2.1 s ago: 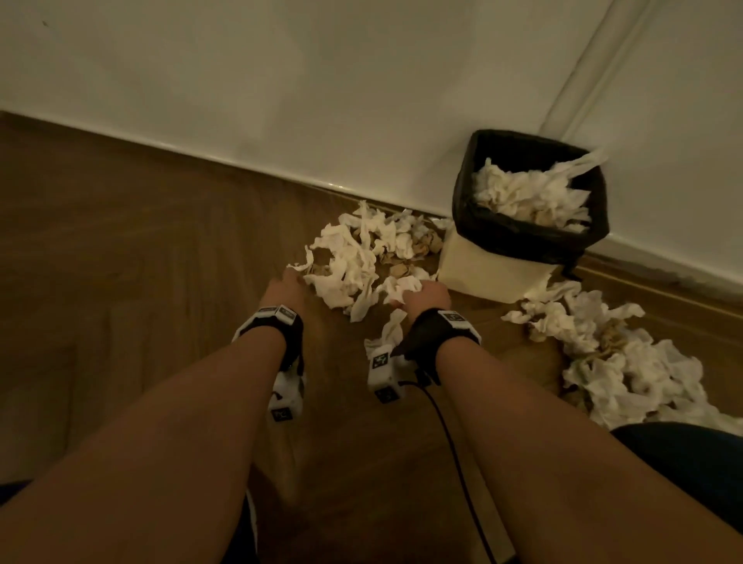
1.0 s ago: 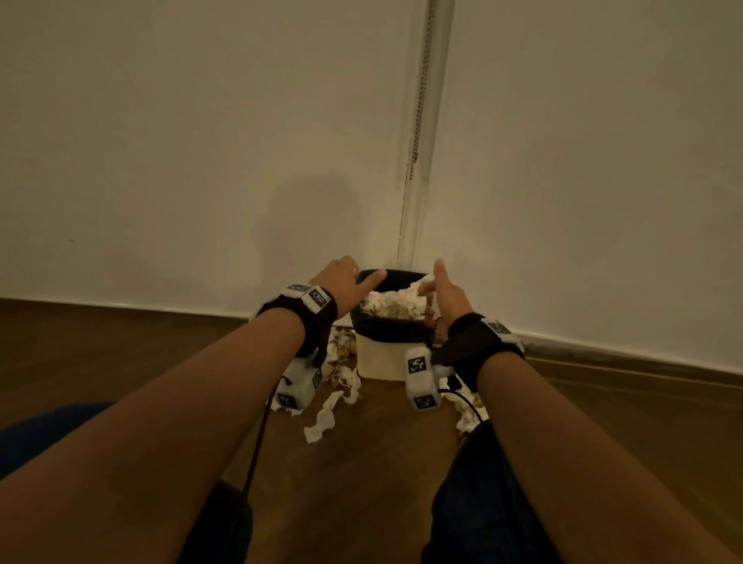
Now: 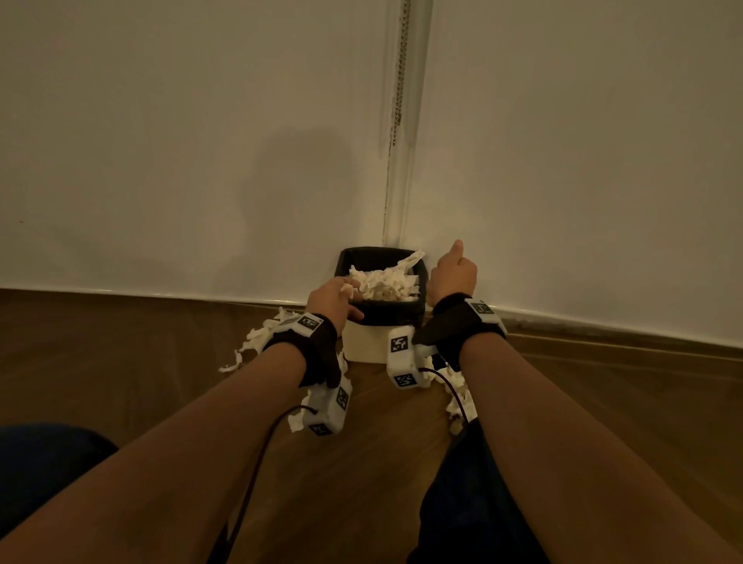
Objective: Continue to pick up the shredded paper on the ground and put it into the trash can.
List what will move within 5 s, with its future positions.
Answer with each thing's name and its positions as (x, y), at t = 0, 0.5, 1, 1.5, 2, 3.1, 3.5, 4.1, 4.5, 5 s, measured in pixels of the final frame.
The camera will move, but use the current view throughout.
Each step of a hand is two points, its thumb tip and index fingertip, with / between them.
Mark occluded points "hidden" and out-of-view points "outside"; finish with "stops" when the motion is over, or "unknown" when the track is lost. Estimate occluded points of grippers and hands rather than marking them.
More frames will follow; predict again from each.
small white paper scrap: (347, 291) (357, 304) (372, 292) hidden hidden hidden hidden hidden hidden hidden
small white paper wad: (428, 278) (421, 285) (413, 285) hidden hidden hidden hidden hidden hidden hidden
twisted white paper strip: (297, 420) (297, 420) (297, 420) (297, 420) (297, 420) (297, 420) (299, 412) (301, 411) (326, 390) (343, 368)
left hand: (348, 291)/(358, 285) (361, 300)/(358, 298) (370, 291)/(370, 292) (367, 310)/(369, 302) (345, 295)/(354, 286) (278, 399)/(284, 384) (283, 406)/(298, 378) (285, 399)/(290, 394) (276, 390)/(282, 383) (290, 377)/(270, 357)
right hand: (457, 243)/(433, 266) (415, 291)/(425, 277) (413, 284)/(410, 279) (370, 298)/(373, 286) (377, 285)/(386, 279) (317, 369)/(322, 361) (302, 410)/(309, 380) (303, 407)/(308, 406) (324, 394)/(327, 394) (345, 357)/(332, 356)

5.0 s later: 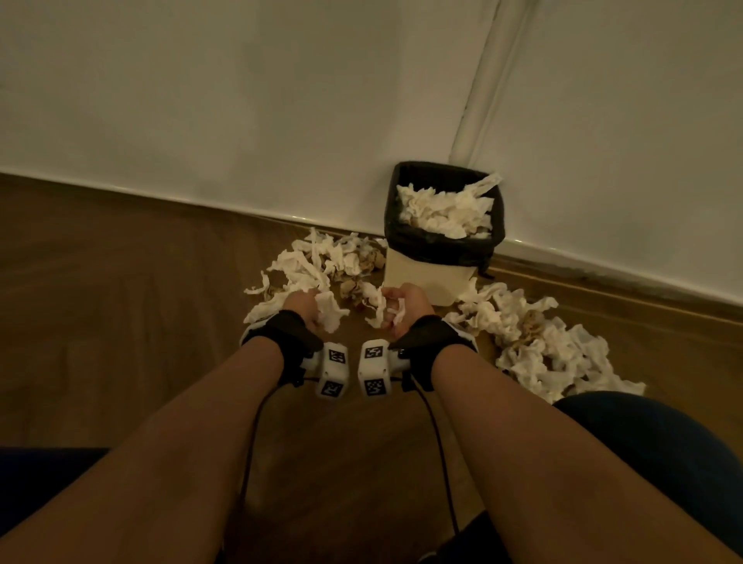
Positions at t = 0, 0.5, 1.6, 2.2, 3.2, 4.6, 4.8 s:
twisted white paper strip: (396, 312) (437, 276) (517, 243) (461, 219) hidden hidden hidden
crumpled white tissue: (329, 310) (357, 273) (456, 215) (441, 211) (432, 199) hidden hidden
bunch of white paper shreds: (267, 307) (267, 307) (267, 307) (267, 307) (267, 307) (267, 307) (282, 294)
left hand: (327, 311)/(304, 285) (344, 270)/(348, 266) (436, 206)/(438, 195) (430, 214)/(432, 207) (430, 223)/(422, 209) (286, 311)/(278, 289) (294, 322)/(293, 294)
right hand: (394, 296)/(381, 294) (427, 254)/(412, 239) (503, 227)/(495, 232) (445, 227)/(443, 220) (433, 229)/(440, 223) (338, 296)/(332, 288) (320, 316)/(309, 299)

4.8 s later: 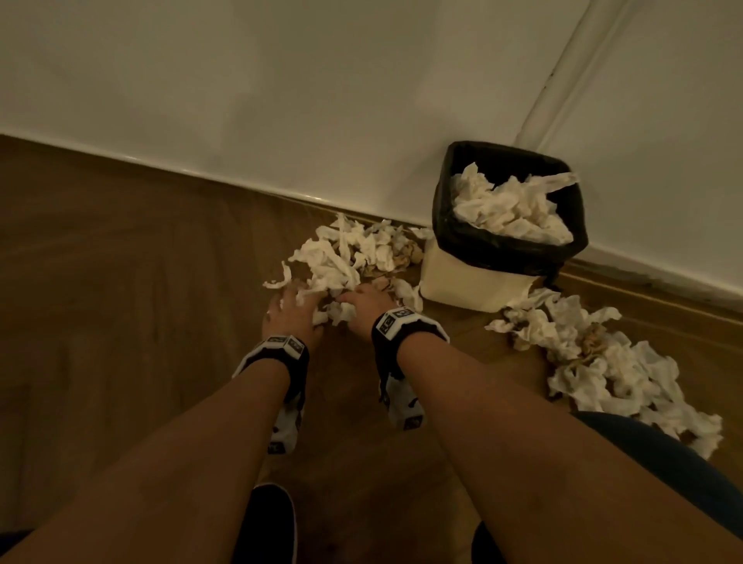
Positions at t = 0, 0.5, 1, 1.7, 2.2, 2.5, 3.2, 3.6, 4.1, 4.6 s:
bunch of white paper shreds: (316, 305) (316, 320) (323, 334) (382, 301) (513, 192) (733, 10) (675, 37) (649, 48) (527, 136) (505, 163)
crumpled white paper piece: (342, 312) (337, 318) (364, 333) (445, 256) hidden hidden hidden outside (597, 155) (550, 166)
left hand: (321, 324)/(320, 291) (320, 331)/(310, 329) (311, 335)/(316, 320) (373, 277)/(377, 272) (717, 37)/(650, 64) (739, 22)/outside (705, 47)/(724, 14) (651, 80)/(672, 24) (541, 143)/(534, 123) (513, 151)/(506, 133)
right hand: (352, 321)/(338, 298) (349, 332)/(347, 321) (361, 324)/(365, 322) (417, 249)/(430, 274) outside/(692, 163) outside outside (716, 156)/(742, 142) (601, 159)/(587, 156) (556, 163)/(543, 156)

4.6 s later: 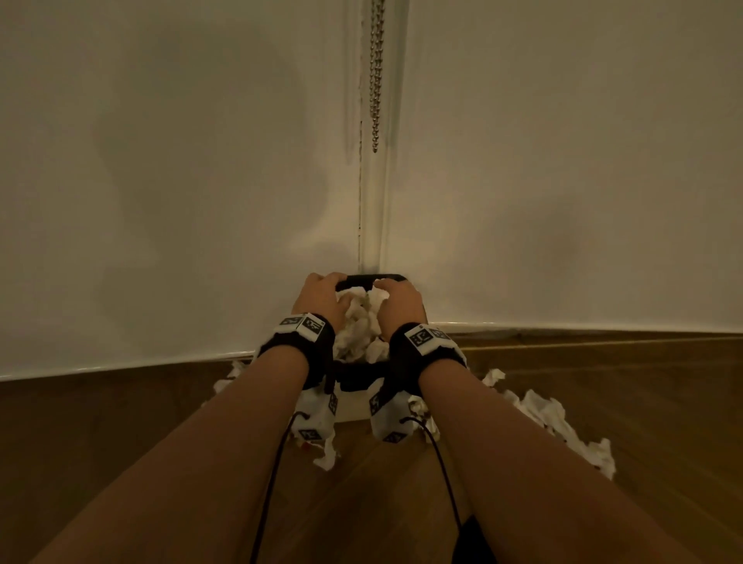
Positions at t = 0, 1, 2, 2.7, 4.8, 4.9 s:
curled white paper strip: (326, 454) (326, 454) (308, 420) (299, 436) (396, 426) (407, 414)
left hand: (349, 291)/(343, 275) (213, 403)/(224, 401) (292, 448)/(301, 418) (281, 441)/(275, 433) unknown
right hand: (382, 293)/(375, 285) (292, 395)/(277, 395) (315, 457)/(303, 424) (314, 445)/(322, 440) (382, 397)/(385, 384) (392, 385)/(394, 368)

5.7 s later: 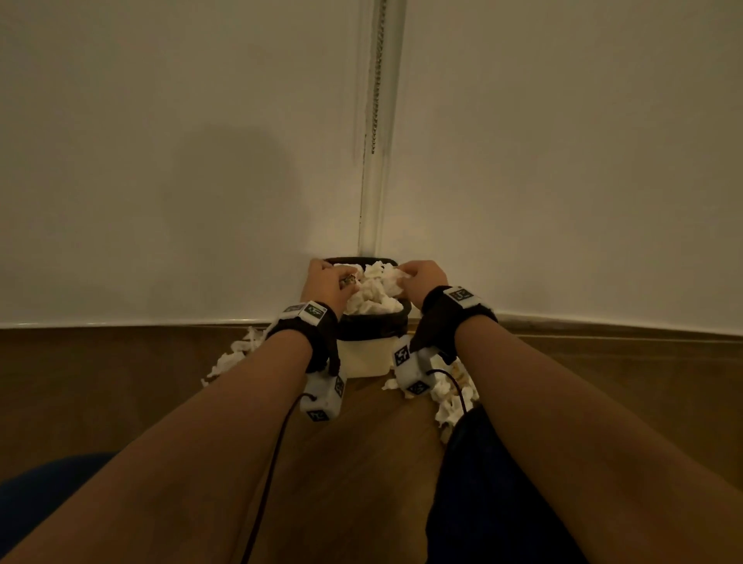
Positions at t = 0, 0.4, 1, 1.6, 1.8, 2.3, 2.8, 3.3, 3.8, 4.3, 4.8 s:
crumpled brown paper ball: (347, 280) (331, 293) hidden hidden hidden hidden hidden hidden hidden hidden hidden
curled white paper strip: (397, 277) (378, 280) hidden hidden hidden hidden hidden hidden hidden hidden hidden
brown paper ball with white shred: (207, 397) (207, 397) (207, 397) (207, 397) (207, 397) (207, 397) (207, 397) (207, 397) (202, 403) (211, 400) (271, 345)
small crumpled white tissue: (238, 390) (238, 390) (238, 390) (238, 390) (238, 390) (238, 390) (238, 390) (238, 390) (230, 390) (255, 402) (282, 334)
left hand: (353, 283)/(351, 267) (338, 299)/(336, 284) (340, 313)/(344, 306) (353, 320)/(345, 323) (351, 318)/(344, 325) (305, 306)/(313, 285) (205, 359)/(208, 337) (219, 401)/(203, 374) (203, 415)/(206, 408) (207, 407)/(202, 402) (259, 344)/(242, 347)
right hand: (402, 279)/(396, 272) (380, 286)/(373, 287) (356, 318)/(364, 314) (357, 331)/(357, 319) (358, 331)/(355, 315) (332, 298)/(341, 289) (271, 311)/(267, 314) (248, 383)/(239, 378) (243, 403)/(218, 394) (254, 399)/(254, 398) (275, 332)/(280, 331)

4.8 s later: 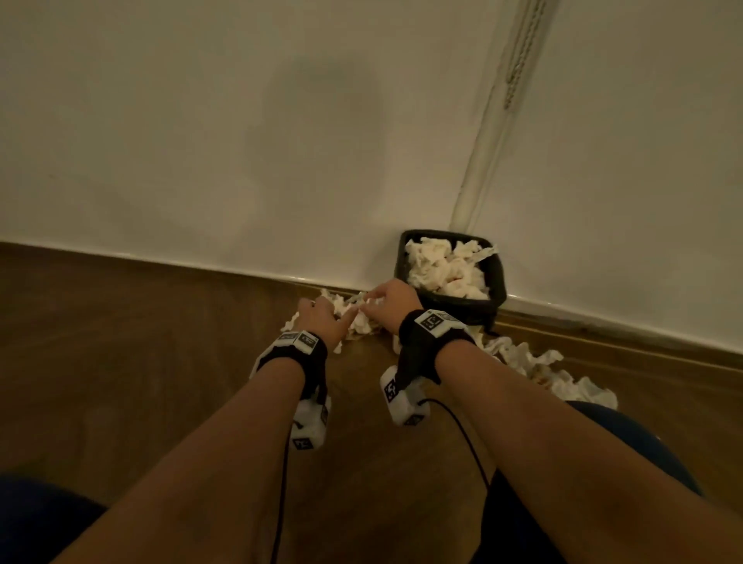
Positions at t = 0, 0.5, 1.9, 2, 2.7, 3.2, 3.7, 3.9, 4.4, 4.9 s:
brown paper ball with white shred: (356, 313) (451, 256) hidden hidden hidden (416, 278) stops
small crumpled white tissue: (369, 303) (492, 268) hidden hidden hidden hidden hidden hidden hidden hidden
long white tissue strip: (309, 323) (309, 323) (309, 323) (309, 323) (309, 323) (309, 323) (309, 331) (309, 344) (291, 337) (298, 354)
left hand: (345, 310)/(327, 310) (439, 259)/(452, 247) (428, 295)/(425, 295) (434, 291)/(424, 299) (311, 305)/(320, 289) (303, 336)/(306, 325) (315, 345)/(315, 326) (301, 346)/(296, 343) (283, 345)/(275, 335) (274, 350)/(287, 352)
right hand: (365, 301)/(368, 301) (494, 273)/(487, 266) (430, 315)/(435, 291) (433, 310)/(436, 295) (394, 241)/(398, 247) (342, 311)/(342, 314) (361, 340)/(364, 343) (365, 332)/(368, 340) (354, 348)/(346, 347) (339, 351)/(344, 341)

